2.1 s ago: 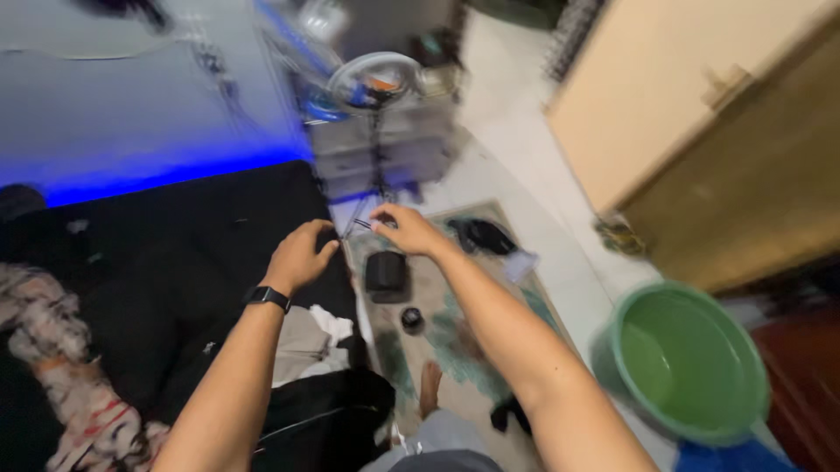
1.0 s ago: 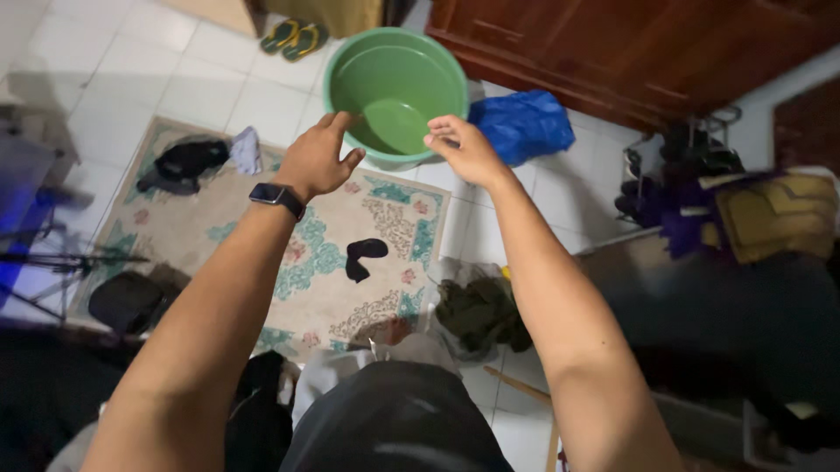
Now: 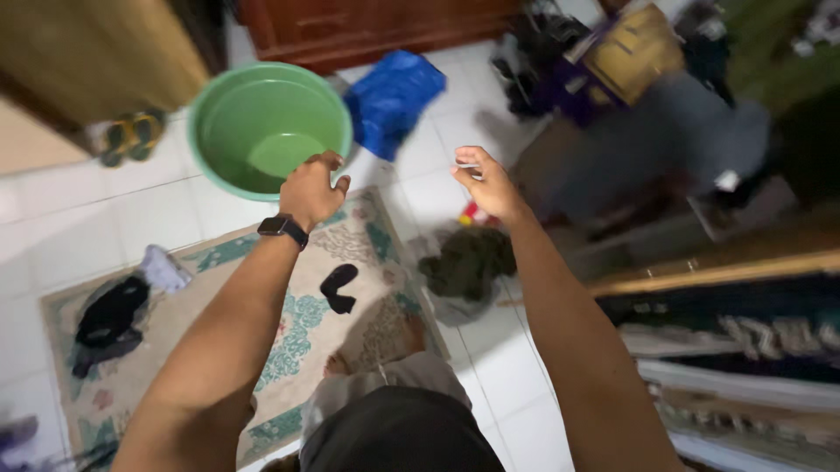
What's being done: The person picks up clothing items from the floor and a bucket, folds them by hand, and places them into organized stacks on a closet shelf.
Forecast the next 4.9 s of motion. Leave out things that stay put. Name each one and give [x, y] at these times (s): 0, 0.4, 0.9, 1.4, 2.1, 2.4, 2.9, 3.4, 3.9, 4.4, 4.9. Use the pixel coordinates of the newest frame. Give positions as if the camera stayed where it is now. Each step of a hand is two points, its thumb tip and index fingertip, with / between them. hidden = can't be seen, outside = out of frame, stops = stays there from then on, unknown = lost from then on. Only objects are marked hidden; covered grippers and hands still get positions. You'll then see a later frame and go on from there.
left hand: [343, 180]/[338, 162] [424, 214]/[424, 197] [504, 213]/[504, 196] [520, 221]/[516, 206] [498, 222]/[495, 207] [508, 231]/[502, 214] [518, 292]/[506, 276] [491, 272]/[479, 263] [463, 287]/[454, 280] [446, 291]/[440, 281] [435, 275]/[433, 271]
right hand: [454, 171]/[457, 156] [531, 233]/[539, 216] [592, 232]/[598, 217] [582, 228]/[583, 215] [539, 226]/[539, 212] [549, 230]/[548, 215] [547, 265]/[543, 250] [512, 266]/[510, 254] [470, 283]/[470, 272] [462, 269]/[464, 259] [440, 276]/[438, 268]

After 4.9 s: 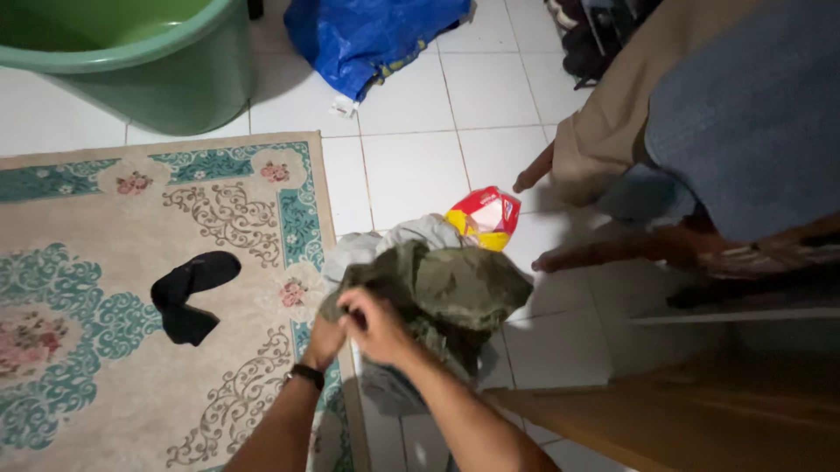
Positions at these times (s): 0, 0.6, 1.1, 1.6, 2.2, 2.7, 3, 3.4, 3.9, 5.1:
olive green garment: [433, 295] [374, 285] [320, 281] [237, 284] hidden hidden hidden hidden hidden hidden
left hand: [353, 311]/[354, 300] [305, 297]/[260, 253] [274, 279]/[279, 264] [14, 344]/[64, 263] unknown
right hand: [347, 316]/[347, 297] [414, 270]/[420, 250] [349, 348]/[355, 307] [273, 374]/[287, 320] unknown

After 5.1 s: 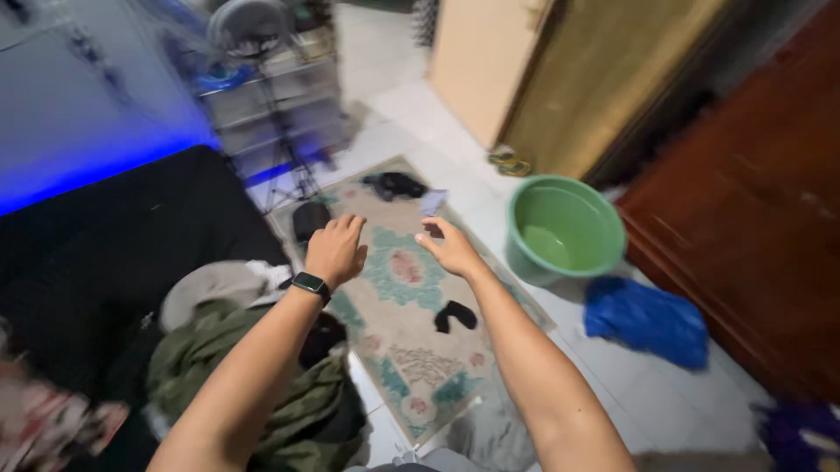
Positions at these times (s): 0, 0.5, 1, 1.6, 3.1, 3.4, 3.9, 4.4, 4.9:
light grey garment: [496, 433] [496, 433] [496, 433] [496, 433] [598, 381] [629, 283] [633, 170] [647, 152] [536, 186]
left hand: [364, 249]/[363, 221] [544, 259]/[555, 239] [625, 314]/[616, 297] [559, 377]/[557, 365] [591, 357]/[596, 349] [612, 227]/[633, 224] [547, 163]/[565, 155] [686, 110]/[687, 100] [553, 120]/[537, 116]
right hand: [419, 239]/[426, 223] [584, 271]/[597, 260] [642, 363]/[667, 369] [563, 429]/[582, 439] [596, 405]/[644, 417] [717, 341]/[745, 337] outside [731, 85]/[761, 57] [603, 130]/[600, 138]

